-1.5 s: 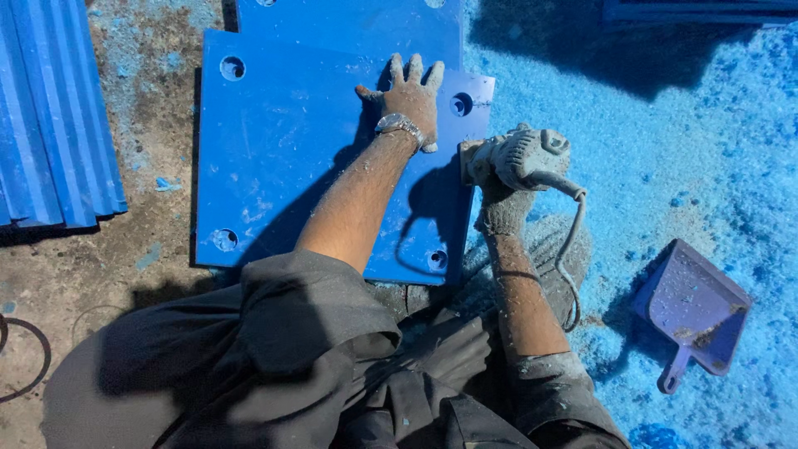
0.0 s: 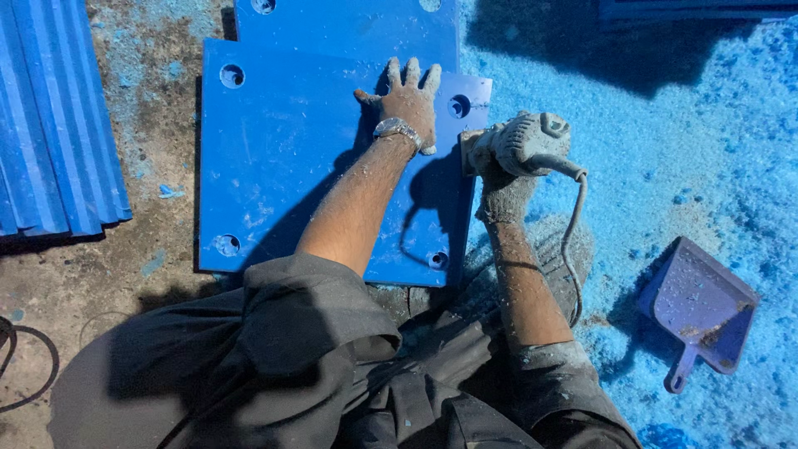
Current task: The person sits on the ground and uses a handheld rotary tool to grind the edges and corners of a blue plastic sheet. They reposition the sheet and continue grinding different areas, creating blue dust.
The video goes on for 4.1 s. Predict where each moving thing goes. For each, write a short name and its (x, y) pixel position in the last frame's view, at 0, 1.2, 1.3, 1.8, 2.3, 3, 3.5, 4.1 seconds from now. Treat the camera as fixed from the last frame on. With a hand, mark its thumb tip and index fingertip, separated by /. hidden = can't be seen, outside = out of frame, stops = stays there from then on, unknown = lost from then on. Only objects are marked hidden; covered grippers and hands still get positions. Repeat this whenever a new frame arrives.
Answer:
gray corded handheld rotary tool: (517, 146) (520, 131) (521, 130) (524, 125) (525, 118) (527, 109) (529, 102) (532, 91)
right hand: (480, 152)/(496, 142) (485, 138)/(500, 128) (486, 137)/(500, 127) (491, 129)/(504, 121) (490, 123)/(508, 108) (489, 115)/(508, 99) (487, 106)/(511, 91) (489, 98)/(511, 80)

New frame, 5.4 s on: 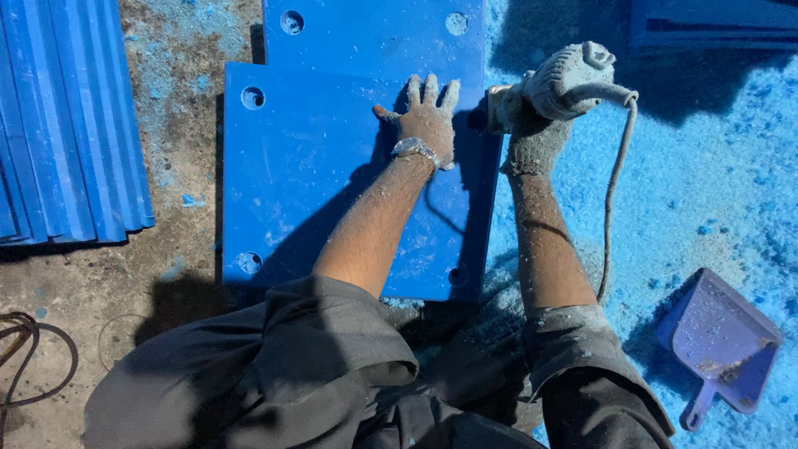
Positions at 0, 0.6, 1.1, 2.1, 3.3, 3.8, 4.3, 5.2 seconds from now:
gray corded handheld rotary tool: (552, 89) (551, 81) (550, 75) (545, 73) (593, 220) (570, 209) (543, 212) (521, 204)
left hand: (451, 164)/(456, 81) (452, 167)/(454, 82) (452, 168)/(453, 84) (452, 177)/(451, 93) (490, 65)/(460, 19) (504, 79)/(492, 30) (538, 185)/(531, 141) (549, 264)/(577, 208)
right hand: (516, 92)/(530, 81) (510, 89)/(537, 73) (515, 82)/(540, 74) (521, 68)/(534, 62) (590, 228)/(597, 190) (584, 208)/(583, 172) (556, 224)/(553, 186) (481, 214)/(483, 201)

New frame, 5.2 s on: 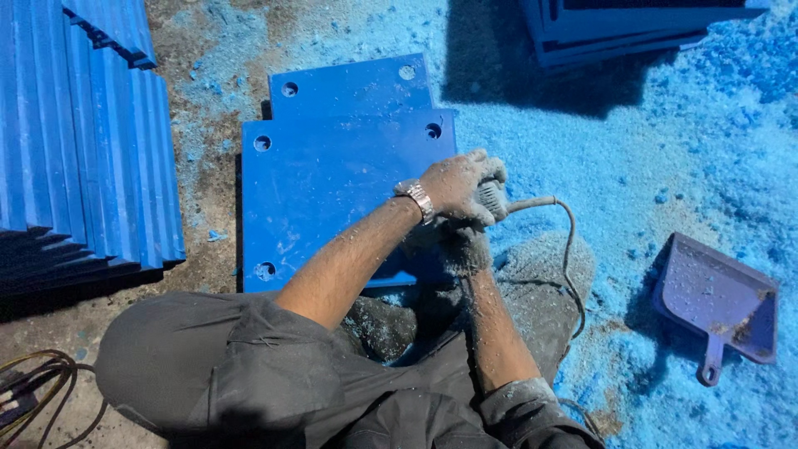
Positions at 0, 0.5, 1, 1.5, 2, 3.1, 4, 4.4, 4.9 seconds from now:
gray corded handheld rotary tool: (471, 203) (482, 202) (422, 165) (395, 175) stops
left hand: (490, 229)/(500, 181) (381, 175)/(370, 128) (344, 173)/(330, 122) (350, 156)/(335, 103) (290, 103)/(284, 53) (496, 152)/(493, 135) (470, 155)/(470, 148) (458, 128)/(414, 147) (446, 103)/(406, 124)
right hand: (451, 229)/(450, 218) (497, 190)/(483, 181) (436, 142)/(423, 145) (411, 153)/(395, 177) (431, 200)/(423, 210) (362, 117)/(385, 112) (372, 135)/(381, 120) (367, 153)/(374, 136) (370, 145)/(376, 124)

